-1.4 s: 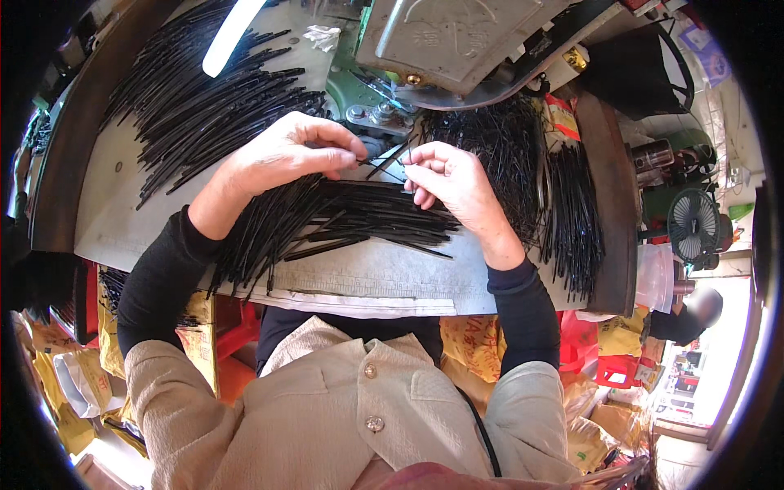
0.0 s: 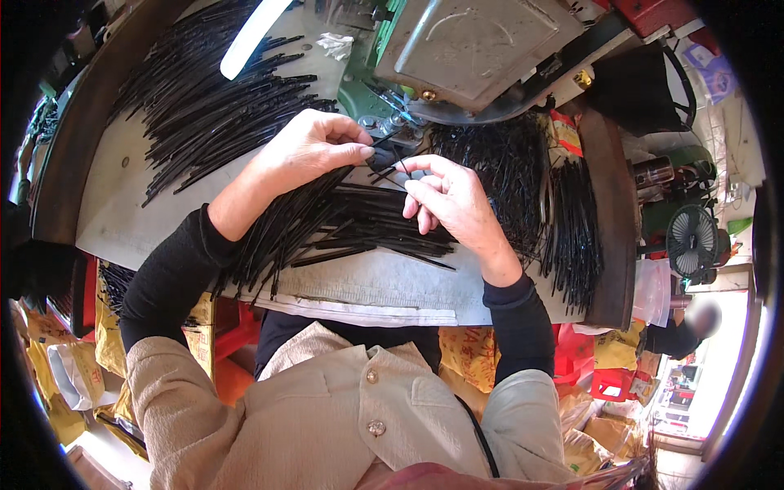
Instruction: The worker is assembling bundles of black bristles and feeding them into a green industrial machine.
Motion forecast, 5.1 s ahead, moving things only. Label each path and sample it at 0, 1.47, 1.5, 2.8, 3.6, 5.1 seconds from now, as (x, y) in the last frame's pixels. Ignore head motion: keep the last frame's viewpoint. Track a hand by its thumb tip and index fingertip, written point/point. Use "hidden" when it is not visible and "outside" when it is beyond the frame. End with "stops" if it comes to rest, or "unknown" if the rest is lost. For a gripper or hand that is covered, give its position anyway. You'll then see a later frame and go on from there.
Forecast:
short black metal rib: (375, 143) (380, 124) (380, 125) (405, 177) (406, 180) (398, 200)
thin hooked black wire: (403, 167) (410, 142) (411, 143) (403, 163) (401, 165) (396, 148)
long black metal rib: hidden hidden hidden hidden (277, 107) (346, 131)
left hand: (369, 153)/(364, 149) (371, 131)/(372, 119) (371, 131)/(371, 119) (333, 140)/(327, 138) (287, 125)/(279, 118) (340, 144)/(336, 127)
right hand: (411, 185)/(401, 172) (419, 156)/(404, 145) (419, 156)/(404, 145) (454, 138)/(436, 135) (453, 137)/(435, 134) (393, 169)/(380, 156)

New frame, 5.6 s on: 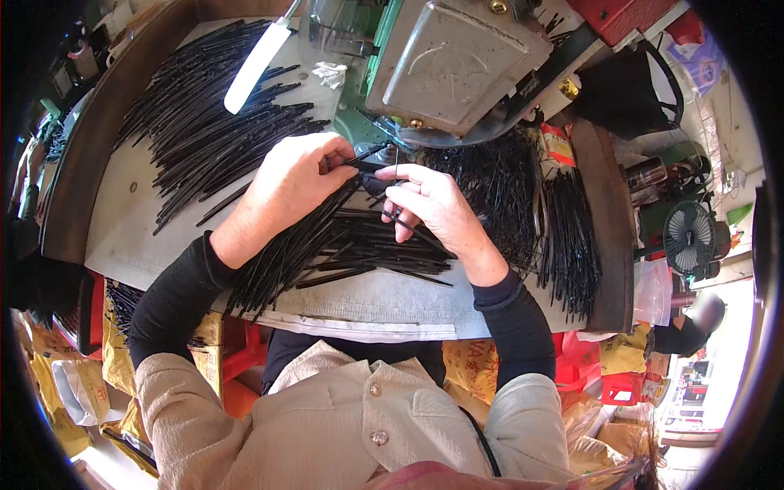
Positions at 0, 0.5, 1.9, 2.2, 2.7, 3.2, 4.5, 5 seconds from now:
short black metal rib: (402, 222) (405, 220) (393, 203) (392, 194) (401, 151) (397, 147) (400, 142) (398, 187)
long black metal rib: (355, 159) (353, 159) (368, 190) (369, 198) (377, 147) (380, 143) (381, 140) (383, 177)
left hand: (351, 173)/(346, 157) (351, 172)/(348, 153) (375, 204)/(354, 220) (381, 209)/(359, 225) (367, 142)/(355, 163) (371, 135)/(363, 156) (370, 136)/(361, 154) (372, 170)/(360, 189)
right hand: (393, 192)/(380, 180) (394, 190)/(382, 178) (388, 221)/(378, 203) (406, 191)/(393, 185) (444, 151)/(426, 148) (449, 147)/(432, 143) (446, 147)/(429, 144) (396, 195)/(397, 174)

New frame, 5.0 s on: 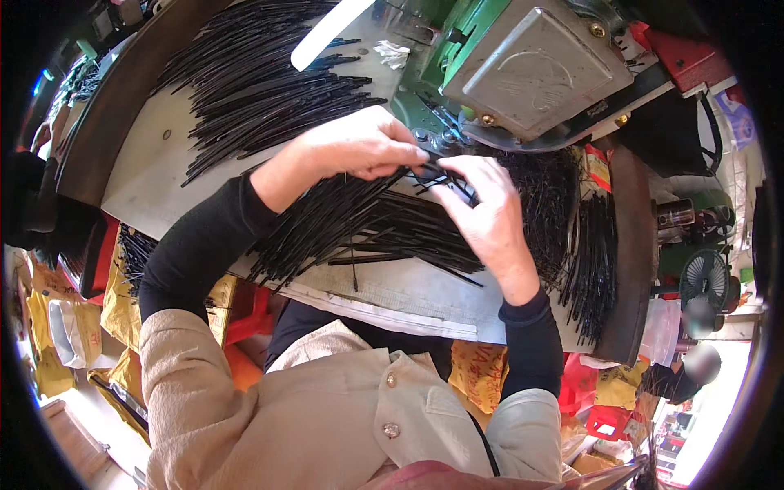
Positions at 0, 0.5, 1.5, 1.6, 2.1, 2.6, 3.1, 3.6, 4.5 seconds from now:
short black metal rib: (451, 179) (448, 172) (441, 224) (440, 223) (441, 220) (446, 217) stops
long black metal rib: (437, 167) (443, 162) (438, 223) (438, 222) (438, 220) stops
left hand: (429, 157)/(412, 174) (358, 126)/(334, 124) (425, 142)/(428, 139) (425, 140)/(432, 137) (430, 141)/(440, 135) (438, 136)/(446, 130) (439, 136)/(439, 134) (438, 137)/(431, 152) (438, 140)/(439, 152)
right hand: (447, 186)/(452, 166) (452, 192)/(454, 174) (441, 205)/(429, 184) (442, 205)/(429, 185) (445, 197)/(431, 176) (453, 190)/(436, 171) (453, 185)/(438, 174) (453, 181)/(441, 177) (454, 175)/(445, 175)

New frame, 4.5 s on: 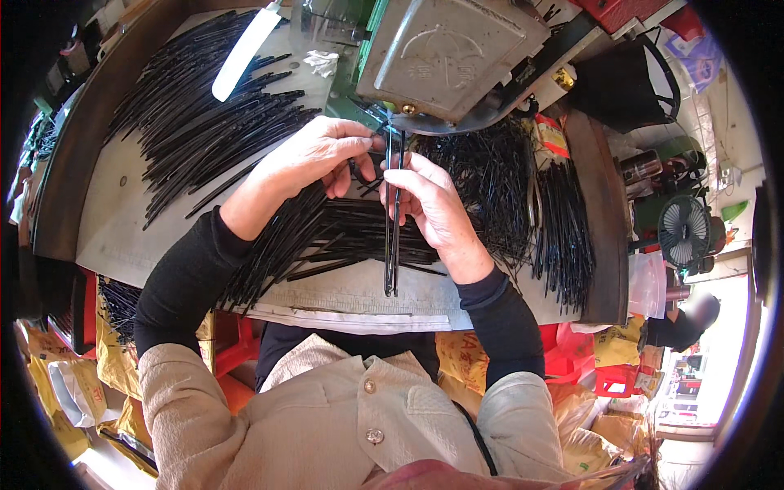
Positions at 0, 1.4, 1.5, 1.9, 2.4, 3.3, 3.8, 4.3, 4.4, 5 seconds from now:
short black metal rib: (396, 213) (380, 212) (381, 211) (401, 212) (552, 231) hidden hidden hidden hidden hidden
long black metal rib: (388, 213) (372, 212) (372, 211) (393, 212) (550, 231) hidden hidden hidden hidden hidden
long thin black rod: hidden (323, 227) (323, 227) (341, 231) (409, 207) (405, 202) hidden hidden hidden hidden
short black metal rib: hidden hidden hidden hidden (399, 176) (399, 176) (386, 185) (355, 177) (353, 166) (348, 152)
left hand: (371, 140)/(377, 151) (377, 141)/(368, 170) (377, 141)/(369, 170) (380, 144)/(371, 167) (374, 195)/(371, 185) (373, 189)/(376, 180) (362, 190)/(360, 183) (335, 183)/(338, 172) (333, 180)/(332, 171) (343, 164)/(336, 168)
right hand: (393, 171)/(385, 173) (387, 161)/(380, 162) (386, 161)/(380, 161) (395, 164)/(388, 163) (552, 207)/(547, 197) (440, 196)/(444, 179) (419, 204)/(423, 197) (401, 195)/(401, 181) (391, 190)/(392, 176) (401, 186)/(405, 184)

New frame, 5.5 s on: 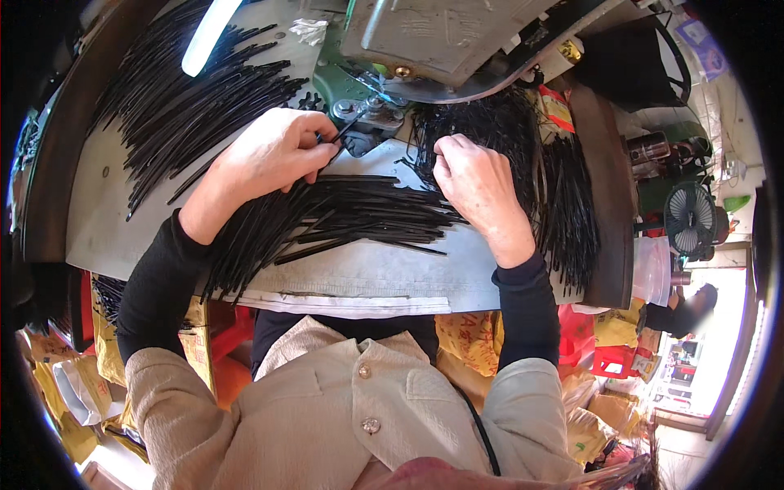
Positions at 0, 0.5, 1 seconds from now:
thin hooked black wire: (428, 157) (415, 160) (389, 143)
right hand: (444, 160)/(445, 153) (434, 166)/(434, 158) (405, 157)/(393, 155)

